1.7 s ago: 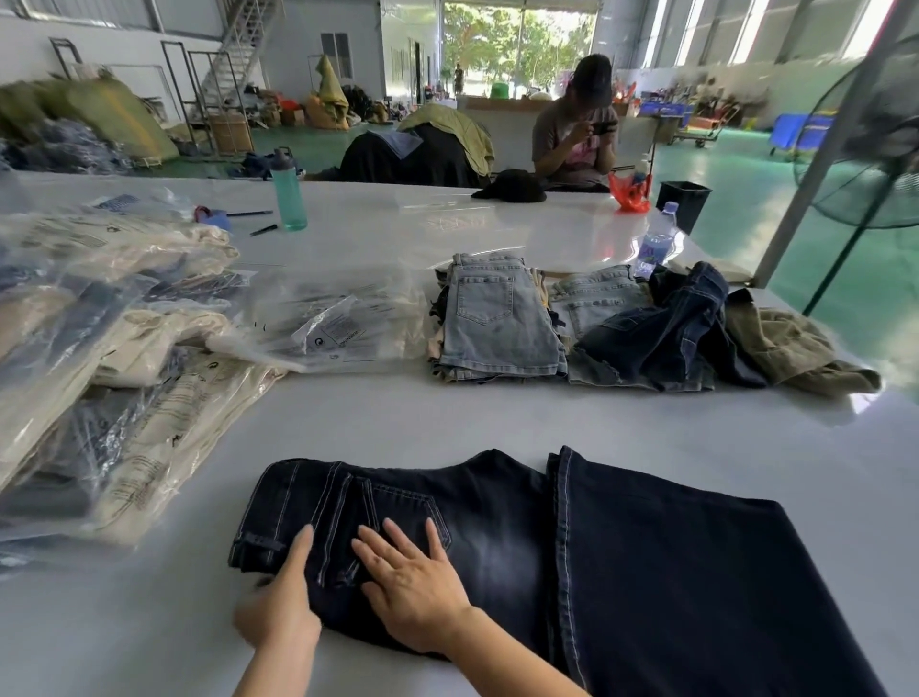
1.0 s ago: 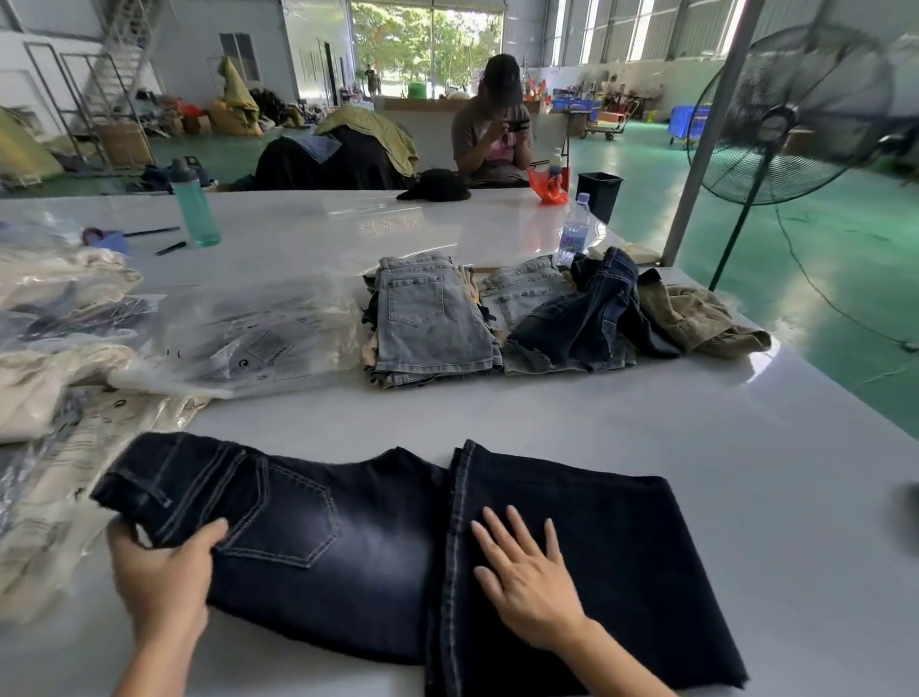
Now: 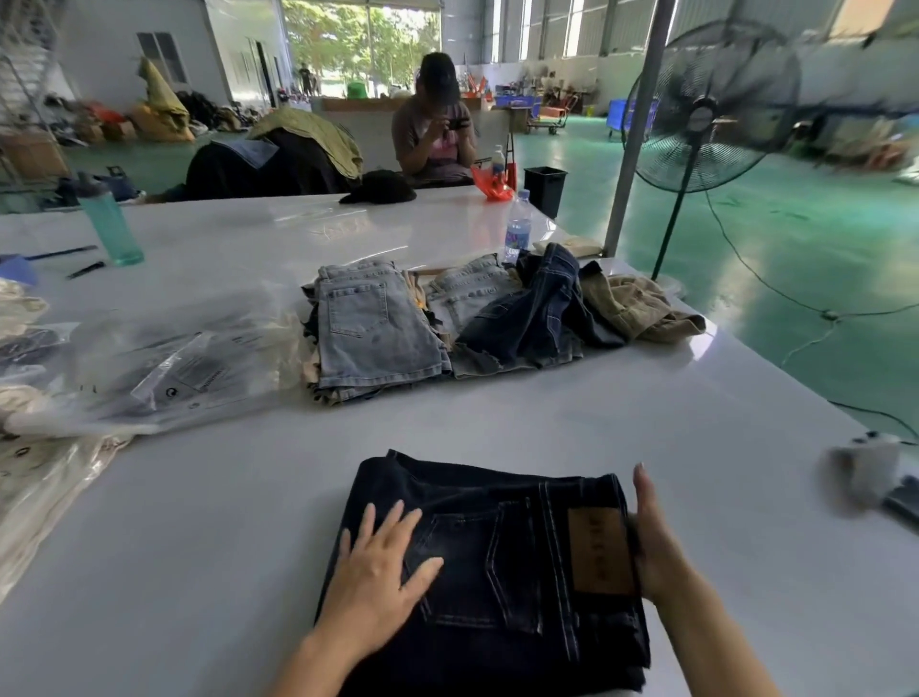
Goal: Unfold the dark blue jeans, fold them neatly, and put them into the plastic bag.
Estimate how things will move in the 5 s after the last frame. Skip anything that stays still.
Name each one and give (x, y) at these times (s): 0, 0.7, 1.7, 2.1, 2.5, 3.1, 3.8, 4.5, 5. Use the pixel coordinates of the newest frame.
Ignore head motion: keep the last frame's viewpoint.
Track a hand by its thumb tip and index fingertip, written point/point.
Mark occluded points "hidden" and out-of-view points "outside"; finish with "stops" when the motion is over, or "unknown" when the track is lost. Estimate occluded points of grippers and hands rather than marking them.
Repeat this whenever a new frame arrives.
dark blue jeans: (485, 572) (474, 572) (526, 540) (516, 514) (500, 508) (531, 516) (545, 506) stops
clear printed plastic bag: (165, 362) (165, 362) (165, 362) (165, 362) (165, 362) (165, 362) (175, 360) (176, 364) (303, 476)
left hand: (432, 558)/(411, 501) (433, 576)/(407, 514) (478, 541)/(434, 502) (479, 542)/(431, 481) (481, 530)/(438, 467) (468, 519)/(449, 463) (239, 417)/(228, 418) (254, 415)/(260, 417) (486, 428)/(477, 439)
right hand: (621, 467)/(576, 520) (561, 495)/(601, 492) (504, 471)/(514, 442) (487, 415)/(493, 389) (479, 403)/(504, 397) (477, 442)/(478, 416) (481, 460)/(492, 440) (483, 461)/(494, 435) (493, 464)/(499, 452)

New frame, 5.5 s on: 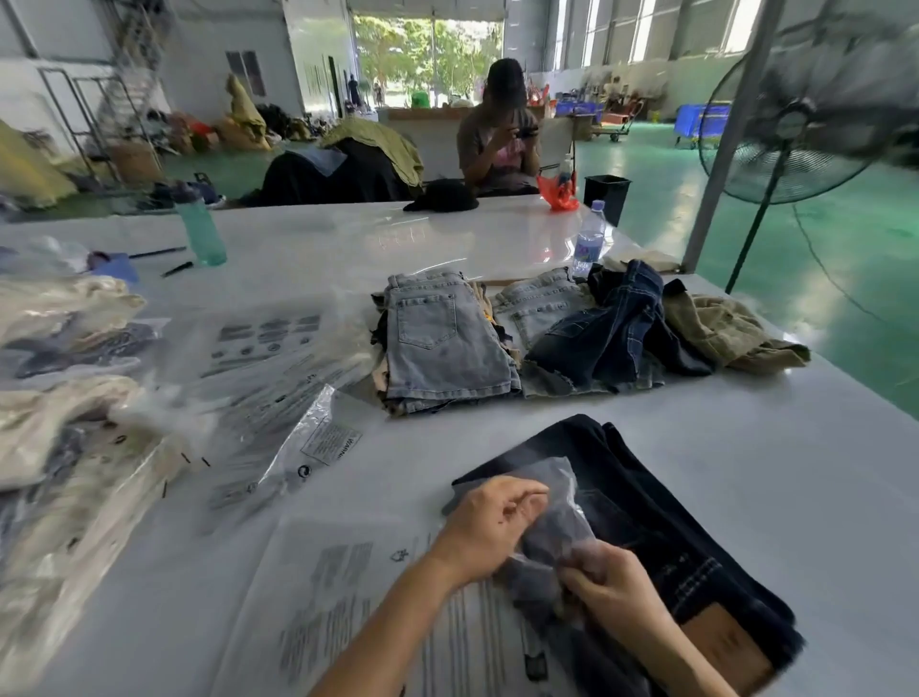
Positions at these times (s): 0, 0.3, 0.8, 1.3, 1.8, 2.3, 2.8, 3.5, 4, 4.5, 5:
clear printed plastic bag: (409, 604) (444, 604) (412, 617) (83, 475) (265, 612) (257, 653) (289, 691) (374, 643) (277, 509) (283, 533) (262, 560)
left hand: (539, 494)/(544, 493) (398, 639)/(359, 568) (278, 646)/(264, 646) (280, 421)/(274, 439) (448, 619)/(412, 634) (389, 584)/(381, 607) (361, 530)/(364, 547) (241, 638)/(206, 678) (381, 509)/(327, 475) (291, 641)/(270, 619) outside/(288, 677)
right hand: (557, 582)/(561, 579) (588, 541)/(586, 564) (553, 555)/(555, 571) (481, 561)/(473, 562) (438, 607)/(442, 616) (463, 596)/(461, 602) (427, 582)/(445, 571) (533, 528)/(521, 534) (460, 536)/(450, 544) (457, 551)/(451, 477) (444, 507)/(425, 488)

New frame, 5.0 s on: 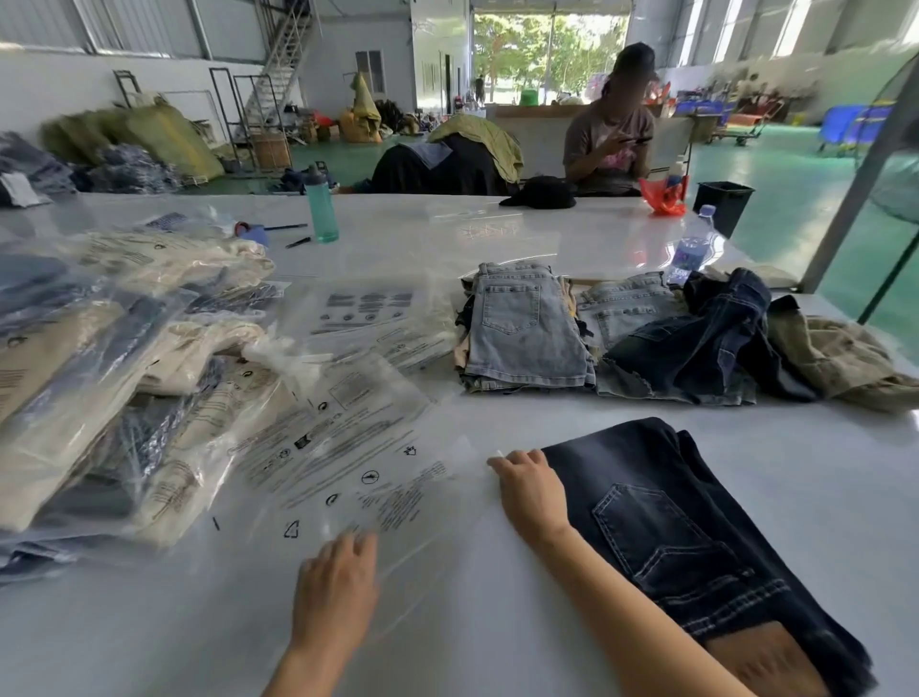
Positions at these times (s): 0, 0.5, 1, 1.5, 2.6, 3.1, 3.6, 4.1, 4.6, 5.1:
dark blue jeans: (682, 560) (673, 563) (667, 564) (654, 567) (649, 560) (716, 530) (711, 549) (732, 558) (736, 582) (766, 575)
clear printed plastic bag: (352, 481) (375, 515) (370, 553) (354, 549) (346, 531) (355, 525) (355, 525) (355, 525) (347, 563) (373, 585)
left hand: (360, 606)/(361, 580) (549, 546)/(502, 549) (590, 554)/(542, 552) (522, 557)/(512, 553) (487, 524)/(477, 518) (550, 432)/(564, 455) (686, 571)/(653, 559) (697, 574)/(710, 565) (515, 530)/(496, 529) (535, 587)/(545, 584)
right hand: (507, 475)/(491, 456) (681, 537)/(740, 544) (671, 548)/(656, 544) (590, 602)/(654, 504) (679, 547)/(681, 517) (776, 523)/(753, 502) (713, 537)/(723, 499) (658, 613)/(682, 509) (680, 551)/(690, 508) (738, 586)/(723, 523)

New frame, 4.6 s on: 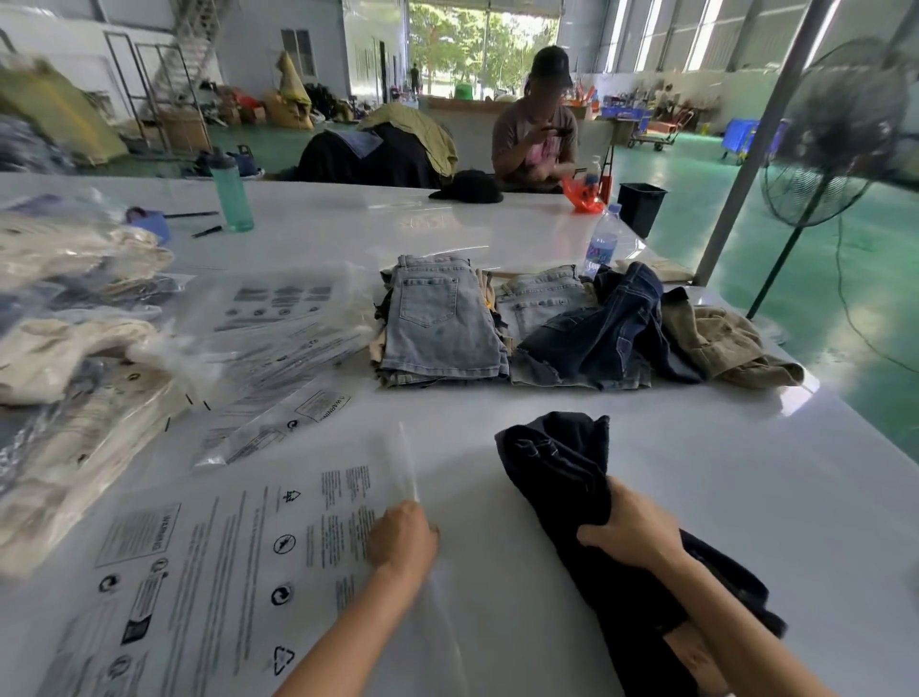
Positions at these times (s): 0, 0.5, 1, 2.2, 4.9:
dark blue jeans: (617, 553) (634, 543) (634, 570) (484, 561) hidden
clear printed plastic bag: (244, 575) (269, 594) (276, 598) (282, 569) (248, 556)
left hand: (424, 523)/(407, 524) (442, 577)/(451, 574) (485, 604)/(466, 563) (467, 573)/(479, 472) (386, 620)/(444, 504)
right hand: (576, 529)/(587, 487) (620, 556)/(608, 499) (593, 575)/(586, 525) (450, 534)/(444, 521) unknown

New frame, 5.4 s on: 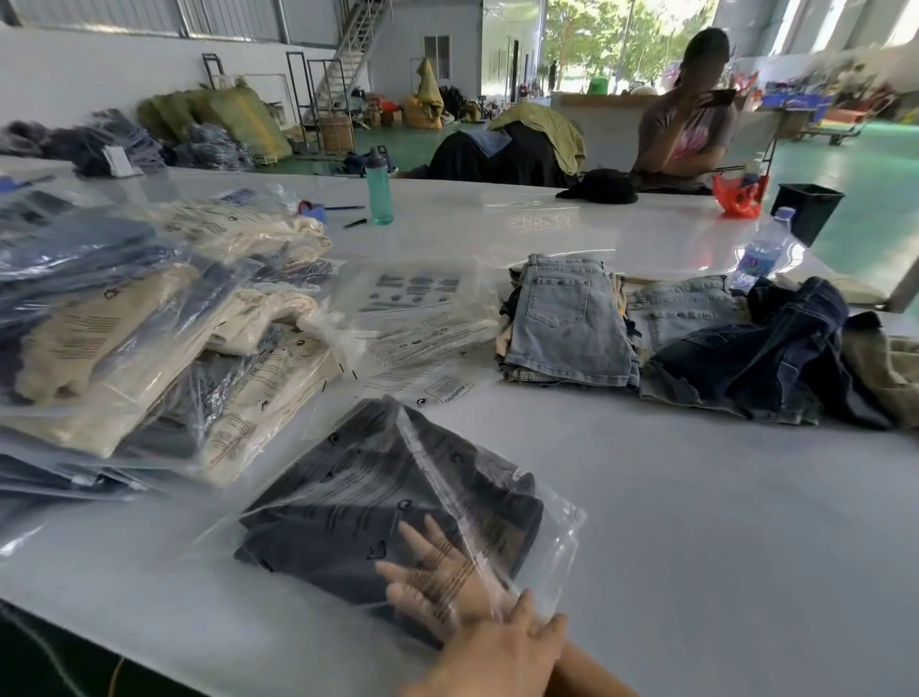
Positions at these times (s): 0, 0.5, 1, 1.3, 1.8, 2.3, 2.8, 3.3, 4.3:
dark blue jeans: hidden (385, 512) (399, 509) (451, 502) (462, 511) (479, 475) (483, 475) (488, 469) (481, 517)
clear printed plastic bag: (395, 517) (393, 523) (403, 518) (451, 513) (462, 511) (484, 473) (488, 473) (497, 470) (479, 517)

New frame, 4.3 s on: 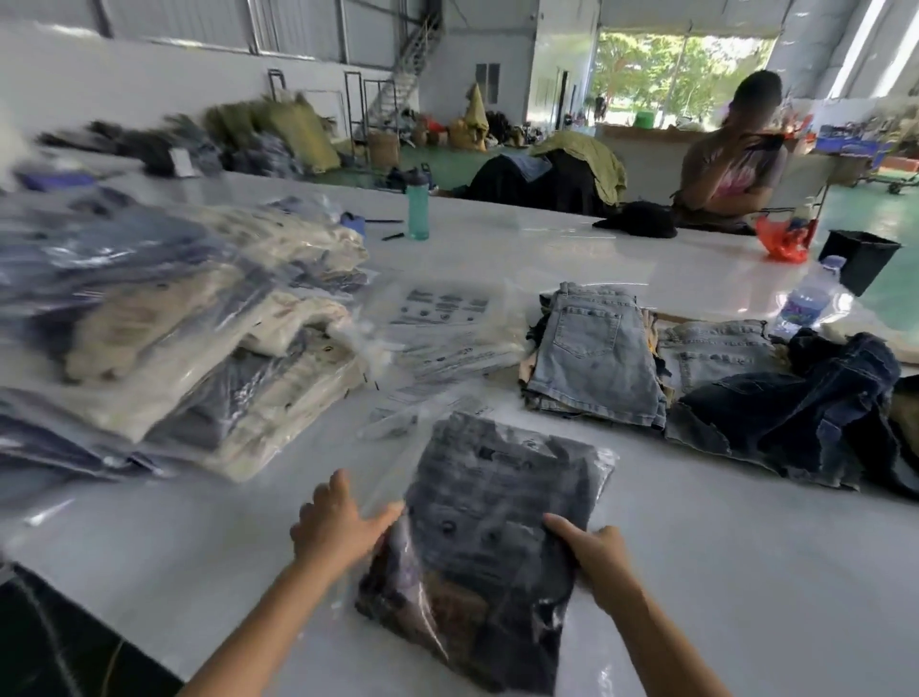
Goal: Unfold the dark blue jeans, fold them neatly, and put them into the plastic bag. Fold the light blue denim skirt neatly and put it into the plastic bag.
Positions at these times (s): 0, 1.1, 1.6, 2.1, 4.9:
light blue denim skirt: (596, 354) (596, 354) (596, 354) (596, 354) (666, 508)

